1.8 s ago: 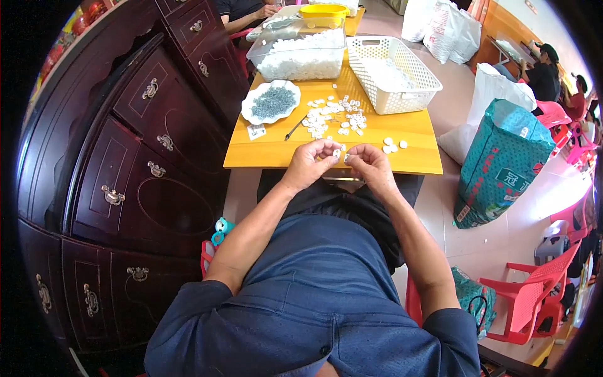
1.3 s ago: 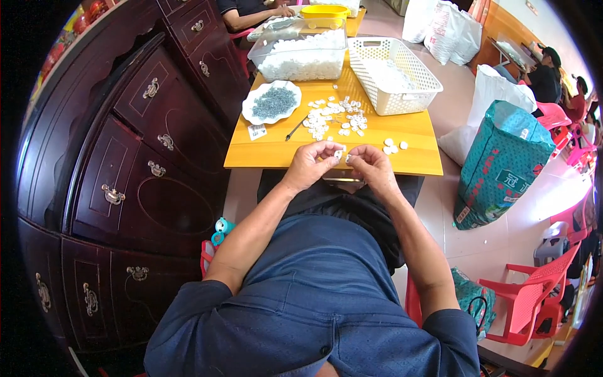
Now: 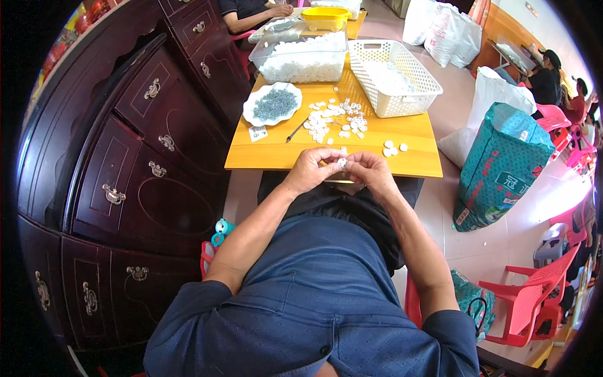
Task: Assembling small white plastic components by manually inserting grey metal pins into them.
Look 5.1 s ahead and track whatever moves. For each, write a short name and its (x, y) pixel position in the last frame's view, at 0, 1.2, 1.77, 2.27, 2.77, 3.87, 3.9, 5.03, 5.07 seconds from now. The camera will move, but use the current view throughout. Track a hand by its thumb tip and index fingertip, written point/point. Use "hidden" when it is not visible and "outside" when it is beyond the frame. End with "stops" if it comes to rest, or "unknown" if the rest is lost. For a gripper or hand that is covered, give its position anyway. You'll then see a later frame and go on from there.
thin dark metal tool: (298, 130) (298, 130) (298, 130) (298, 130) (298, 130) (297, 127) (297, 127) (333, 164) (333, 164)
left hand: (341, 166)/(345, 156) (343, 170)/(346, 157) (342, 167)/(343, 146) (341, 162)/(341, 141) (338, 160)/(339, 141) (295, 131)/(290, 127) (294, 130)/(289, 128) (321, 167)/(330, 160) (322, 167)/(330, 160)

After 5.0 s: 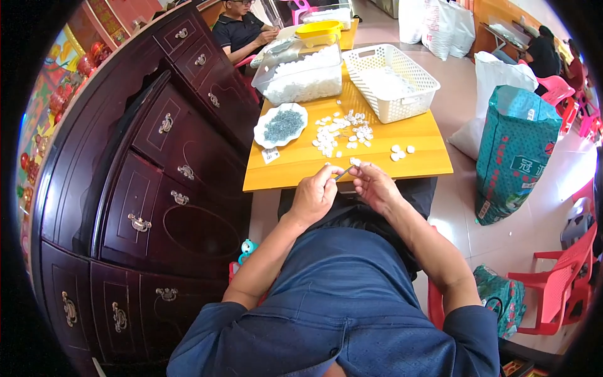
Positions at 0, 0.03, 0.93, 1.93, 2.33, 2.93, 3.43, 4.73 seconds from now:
thin dark metal tool: (340, 175) (340, 176) (341, 177) (312, 159) (308, 162) stops
left hand: (332, 180)/(339, 172) (332, 180)/(339, 172) (337, 180)/(342, 171) (311, 165)/(314, 154) (303, 168)/(303, 159) (344, 180)/(344, 176) (344, 177)/(342, 173) (346, 185)/(347, 179)
right hand: (362, 164)/(358, 165) (362, 164)/(358, 165) (361, 165)/(357, 166) (364, 164)/(359, 166) (361, 165)/(357, 170) (349, 177)/(346, 186) (351, 174)/(347, 185) (349, 178)/(349, 190)

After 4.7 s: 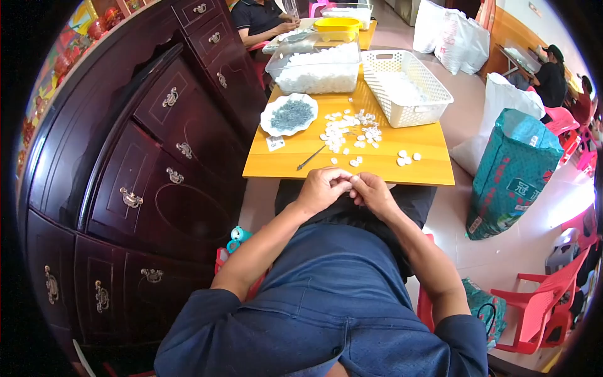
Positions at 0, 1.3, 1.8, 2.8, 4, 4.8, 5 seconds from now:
left hand: (350, 184)/(351, 177) (326, 163)/(326, 165) (353, 189)/(352, 190) (351, 192)/(350, 194) (352, 195)/(352, 197) (338, 177)/(340, 171) (346, 167)/(347, 161)
right hand: (353, 177)/(351, 189) (341, 160)/(346, 158) (365, 194)/(361, 192) (360, 197)/(364, 192) (360, 197)/(366, 194) (357, 192)/(364, 188) (361, 189)/(367, 185)

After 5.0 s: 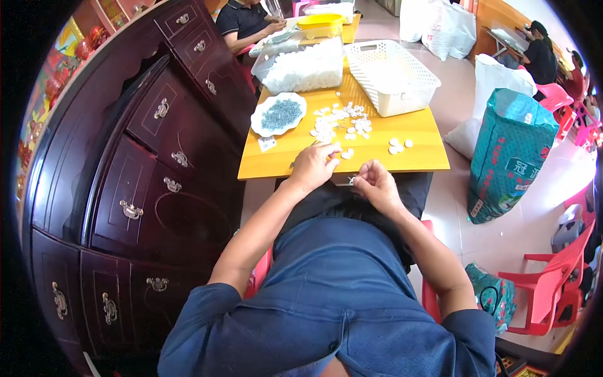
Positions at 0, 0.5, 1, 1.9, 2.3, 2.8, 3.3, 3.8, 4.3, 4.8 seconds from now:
small white plastic piece: (345, 156) (344, 154) (344, 183) stops
small white plastic piece with metal pin: (351, 180) (357, 176) (360, 174) (352, 187) (352, 187) (353, 187) (353, 187) (353, 187) (357, 184) (364, 173)
left hand: (338, 160)/(339, 154) (343, 158)/(343, 156) (342, 178)/(345, 175) (343, 185)/(348, 177) (343, 184)/(349, 176) (344, 184)/(350, 176) (344, 185)/(351, 177) (344, 184)/(351, 177) (341, 181)/(344, 180) (346, 183)/(345, 183)

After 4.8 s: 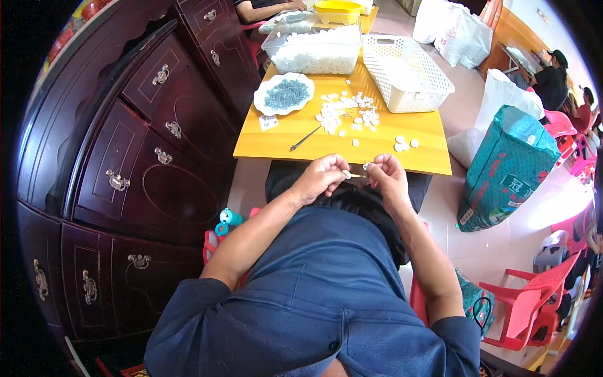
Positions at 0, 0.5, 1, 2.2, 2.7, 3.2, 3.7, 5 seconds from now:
small white plastic piece: (347, 174) (352, 213) (344, 198) (347, 177) (347, 177) (348, 179) stops
small white plastic piece with metal pin: (367, 166) (367, 165) (365, 168) (352, 182) stops
left hand: (347, 174)/(346, 174) (352, 214)/(351, 210) (344, 198)/(350, 199) (344, 180)/(352, 171) (345, 181)/(352, 172) (346, 182)/(354, 174) stops
right hand: (369, 165)/(375, 162) (370, 165)/(376, 161) (368, 167)/(373, 163) (354, 182)/(357, 176) stops

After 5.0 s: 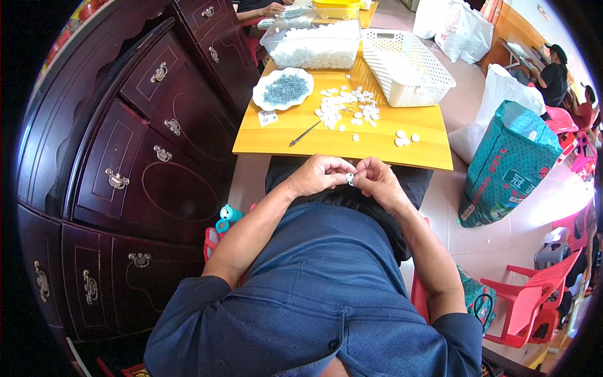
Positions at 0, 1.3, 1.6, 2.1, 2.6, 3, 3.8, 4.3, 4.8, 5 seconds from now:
small white plastic piece: (350, 177) (349, 172) (349, 172) (350, 173) (350, 167) stops
small white plastic piece with metal pin: (351, 181) (350, 174) (350, 174) (351, 175) (351, 168) stops
left hand: (349, 179)/(355, 172) (352, 186)/(354, 171) (351, 180)/(353, 168) (349, 178)/(354, 167) (349, 172)/(354, 164) (351, 170)/(356, 162) (348, 168)/(351, 155) (350, 167)/(351, 154) (350, 168)/(353, 158) (350, 168)/(353, 159)
right hand: (354, 180)/(357, 172) (352, 173)/(351, 175) (354, 171)/(351, 173) (357, 169)/(353, 172) stops

